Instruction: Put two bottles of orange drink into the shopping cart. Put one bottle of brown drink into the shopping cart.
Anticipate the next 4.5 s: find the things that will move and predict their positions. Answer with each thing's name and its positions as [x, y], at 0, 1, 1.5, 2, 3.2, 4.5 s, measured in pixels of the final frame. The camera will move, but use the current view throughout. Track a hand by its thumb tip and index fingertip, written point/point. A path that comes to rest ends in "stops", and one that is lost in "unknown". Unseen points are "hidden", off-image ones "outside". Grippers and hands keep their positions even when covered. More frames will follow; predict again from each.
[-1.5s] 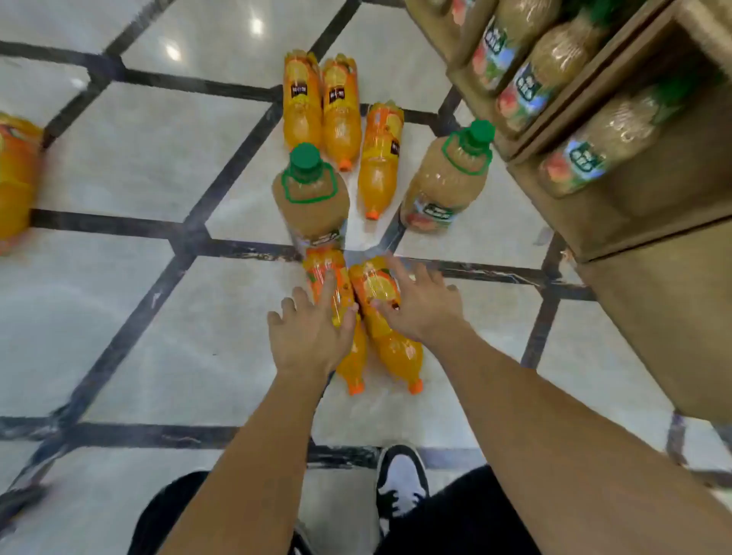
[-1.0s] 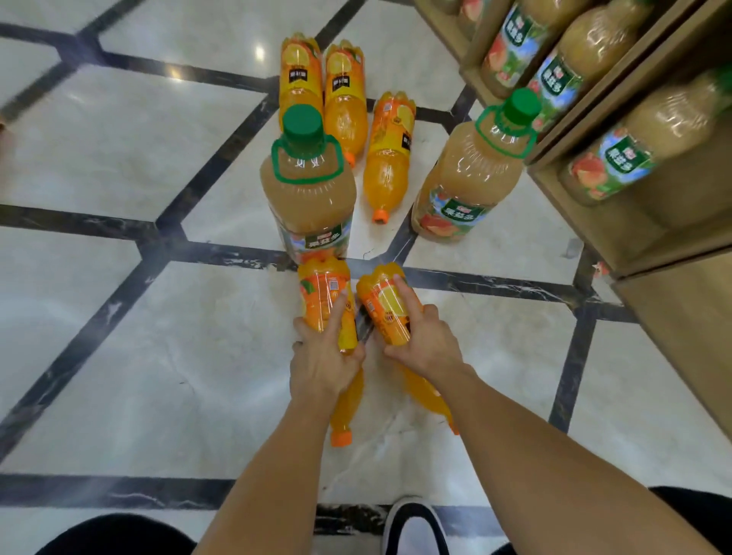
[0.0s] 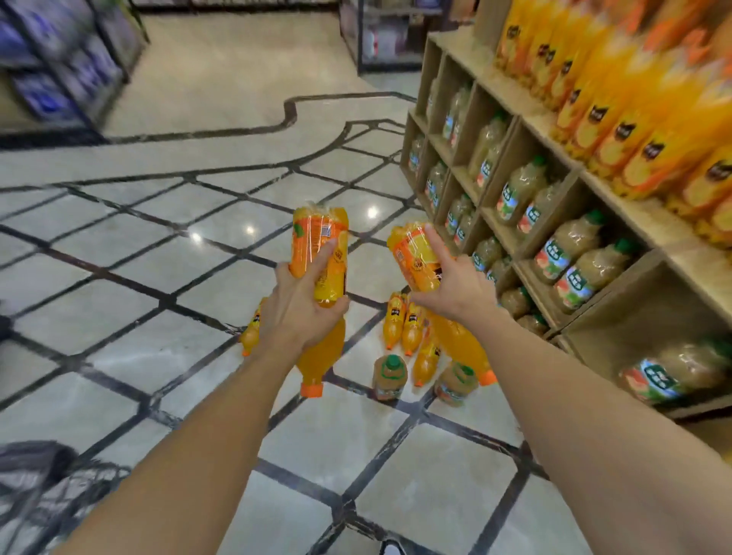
orange drink bottle: [319, 298] hidden hidden outside outside hidden
orange drink bottle: [440, 303] hidden hidden outside outside hidden

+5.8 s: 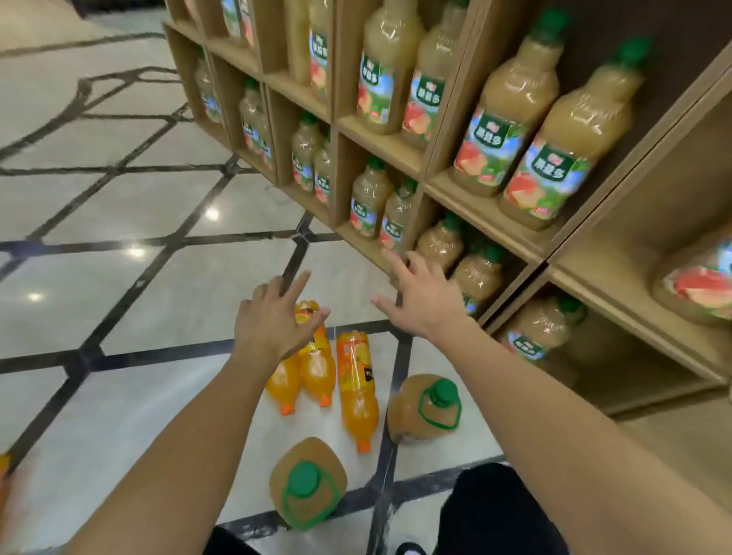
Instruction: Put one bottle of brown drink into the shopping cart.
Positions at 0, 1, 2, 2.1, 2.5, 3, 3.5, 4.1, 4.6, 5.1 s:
brown drink bottle with green cap: [422, 407] [416, 409] [451, 327] [455, 286] hidden hidden hidden hidden hidden hidden
left hand: [327, 304]/[304, 267] [415, 446]/[393, 368] [441, 385]/[416, 301] [436, 365]/[400, 268] unknown
right hand: [374, 294]/[386, 247] [432, 420]/[429, 380] [476, 346]/[456, 298] [484, 313]/[456, 257] unknown

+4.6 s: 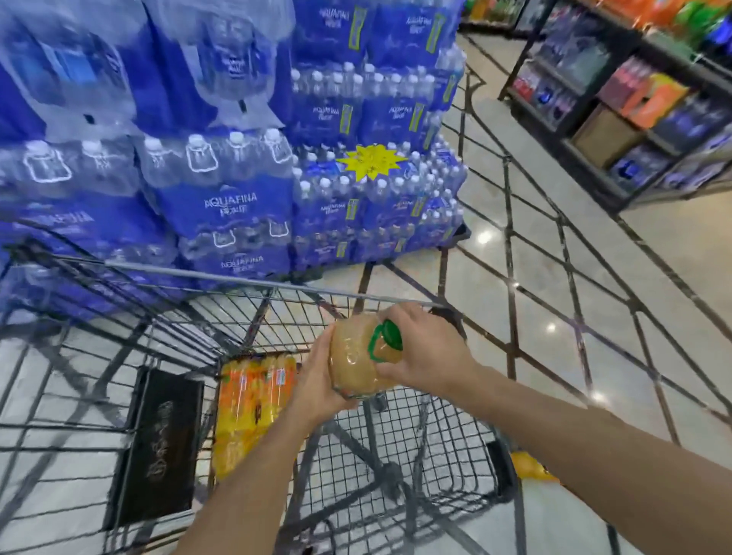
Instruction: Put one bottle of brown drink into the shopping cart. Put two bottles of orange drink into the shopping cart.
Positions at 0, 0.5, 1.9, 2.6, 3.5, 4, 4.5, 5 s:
brown drink bottle with green cap: [364, 355] [326, 361] hidden hidden hidden hidden hidden hidden
left hand: [362, 401]/[330, 325] [335, 392]/[328, 342] outside unknown
right hand: [376, 365]/[381, 314] [326, 365]/[333, 334] outside unknown

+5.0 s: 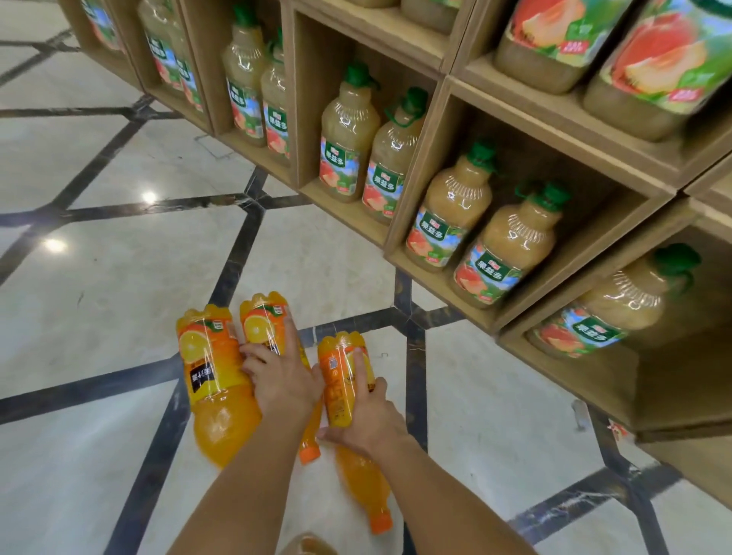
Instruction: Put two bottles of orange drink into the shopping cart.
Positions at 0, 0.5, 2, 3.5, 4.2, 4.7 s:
orange drink bottle: [355, 426] [366, 414] hidden hidden hidden hidden
left hand: [318, 358]/[280, 314] [301, 372]/[269, 320] unknown
right hand: [314, 428]/[357, 350] [334, 413]/[364, 338] unknown

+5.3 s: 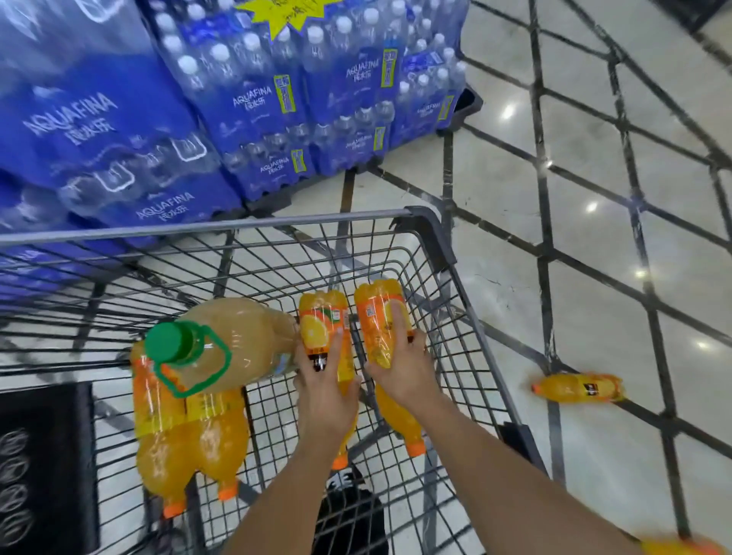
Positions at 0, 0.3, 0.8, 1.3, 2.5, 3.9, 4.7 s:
orange drink bottle: [328, 372] [320, 407] stops
orange drink bottle: [390, 364] [380, 383] stops
left hand: [356, 374]/[337, 326] [366, 311]/[338, 266] unknown
right hand: [368, 359]/[397, 299] [368, 281]/[386, 219] unknown

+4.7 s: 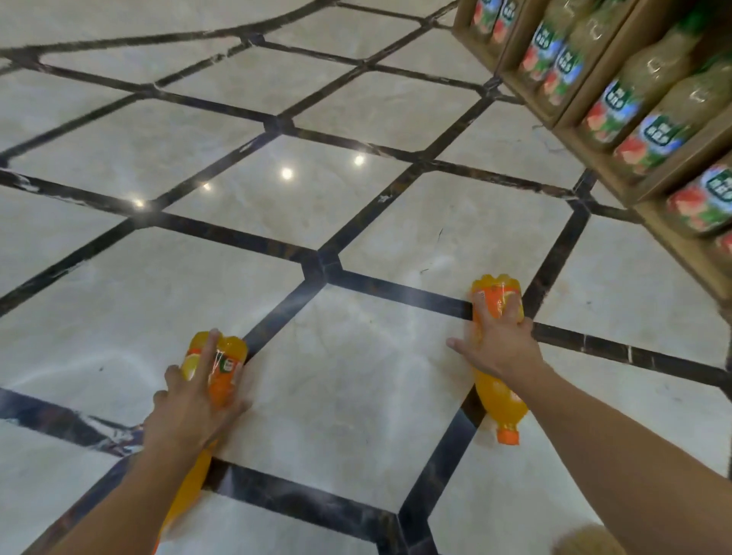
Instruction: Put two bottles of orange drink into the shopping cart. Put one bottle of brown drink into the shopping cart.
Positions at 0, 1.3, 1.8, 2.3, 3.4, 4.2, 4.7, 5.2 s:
orange drink bottle: [500, 355] outside hidden hidden hidden hidden hidden hidden
right hand: [449, 337]/[476, 289] outside unknown

